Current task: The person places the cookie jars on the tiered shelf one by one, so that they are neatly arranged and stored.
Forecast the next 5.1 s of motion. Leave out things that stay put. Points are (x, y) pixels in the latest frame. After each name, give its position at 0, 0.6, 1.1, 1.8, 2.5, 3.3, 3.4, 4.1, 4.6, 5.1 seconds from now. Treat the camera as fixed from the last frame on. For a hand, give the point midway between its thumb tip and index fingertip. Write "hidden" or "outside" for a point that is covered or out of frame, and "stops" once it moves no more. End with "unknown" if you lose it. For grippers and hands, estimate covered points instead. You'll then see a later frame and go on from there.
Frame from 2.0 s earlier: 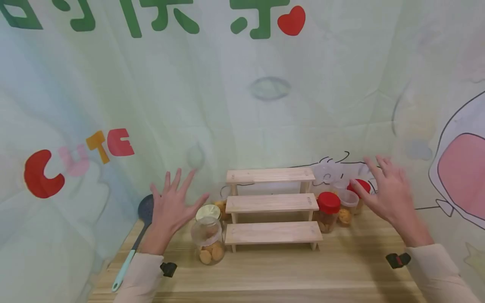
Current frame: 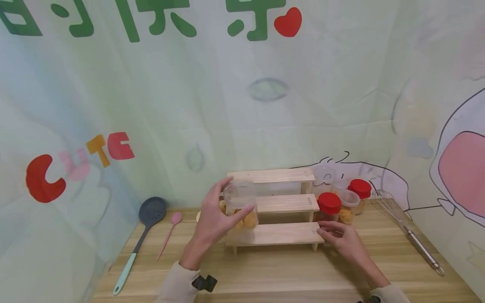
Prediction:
clear jar of small round cookies: (241, 206) (271, 177) (279, 166) (286, 161) (293, 159) stops
left hand: (233, 191) (262, 165) (269, 155) (275, 171) (278, 168) (225, 186) (217, 192) (203, 212) (205, 219) (205, 219)

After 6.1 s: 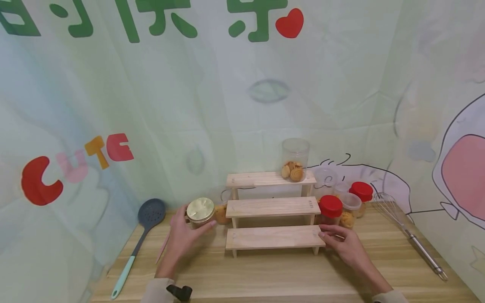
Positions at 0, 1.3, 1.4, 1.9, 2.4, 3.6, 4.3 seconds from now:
gold-lidded cookie jar: (202, 214) (239, 174) (244, 172) (263, 166) (264, 168) stops
left hand: (196, 211) (234, 170) (239, 169) (255, 163) (254, 172) (248, 173) (209, 193)

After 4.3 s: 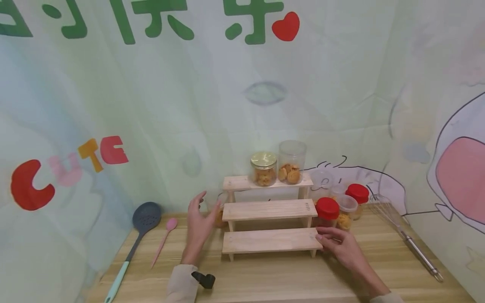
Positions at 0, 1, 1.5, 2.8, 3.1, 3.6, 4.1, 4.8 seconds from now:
clear jar of chocolate chip cookies: (217, 209) (214, 208) (214, 208) (209, 174) (223, 171) (235, 168) stops
left hand: (206, 196) (207, 206) (206, 210) (200, 176) (215, 172) (225, 172) (226, 177) (214, 211)
right hand: (306, 231) (306, 231) (306, 232) (306, 231) (306, 231) (306, 232) (306, 232) (313, 222)

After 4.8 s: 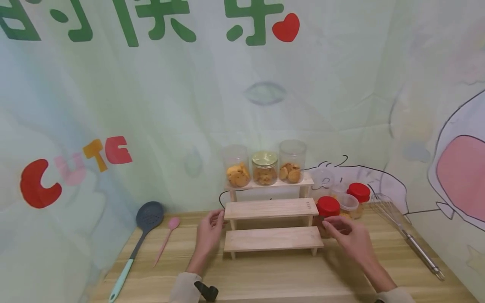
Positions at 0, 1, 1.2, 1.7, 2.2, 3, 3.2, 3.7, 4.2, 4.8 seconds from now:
red-lidded cookie jar: (327, 213) (327, 216) (329, 210) (327, 192) (281, 193) (250, 193) stops
left hand: (216, 210) (221, 228) stops
right hand: (314, 221) (315, 201) (317, 196) (315, 179) (270, 180) (236, 179) (237, 179) (258, 186) (314, 191) (336, 201)

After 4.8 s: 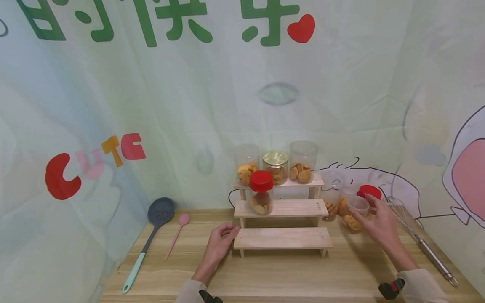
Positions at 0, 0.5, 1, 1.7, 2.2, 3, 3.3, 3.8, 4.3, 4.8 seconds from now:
cookie jar with translucent lid: (355, 214) (355, 214) (354, 215) (346, 198) (317, 190) (286, 192) stops
right hand: (346, 202) (344, 204) (343, 207) (336, 188) (306, 181) (276, 183) (273, 183) (276, 188) (303, 190) (337, 187)

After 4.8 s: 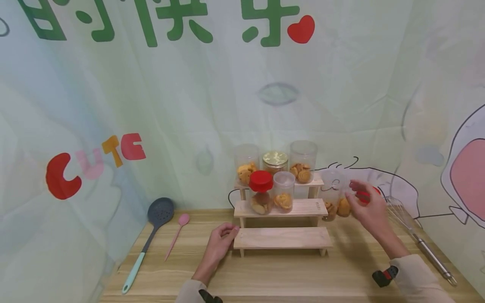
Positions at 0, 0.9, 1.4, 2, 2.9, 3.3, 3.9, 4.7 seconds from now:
red-lidded cookie jar: (366, 199) (366, 203) (369, 206) (371, 197) (323, 195) (311, 193) (306, 191) (306, 191)
right hand: (336, 187) (358, 195) (360, 195) (360, 187) (313, 184) (301, 183) (296, 181) (320, 181)

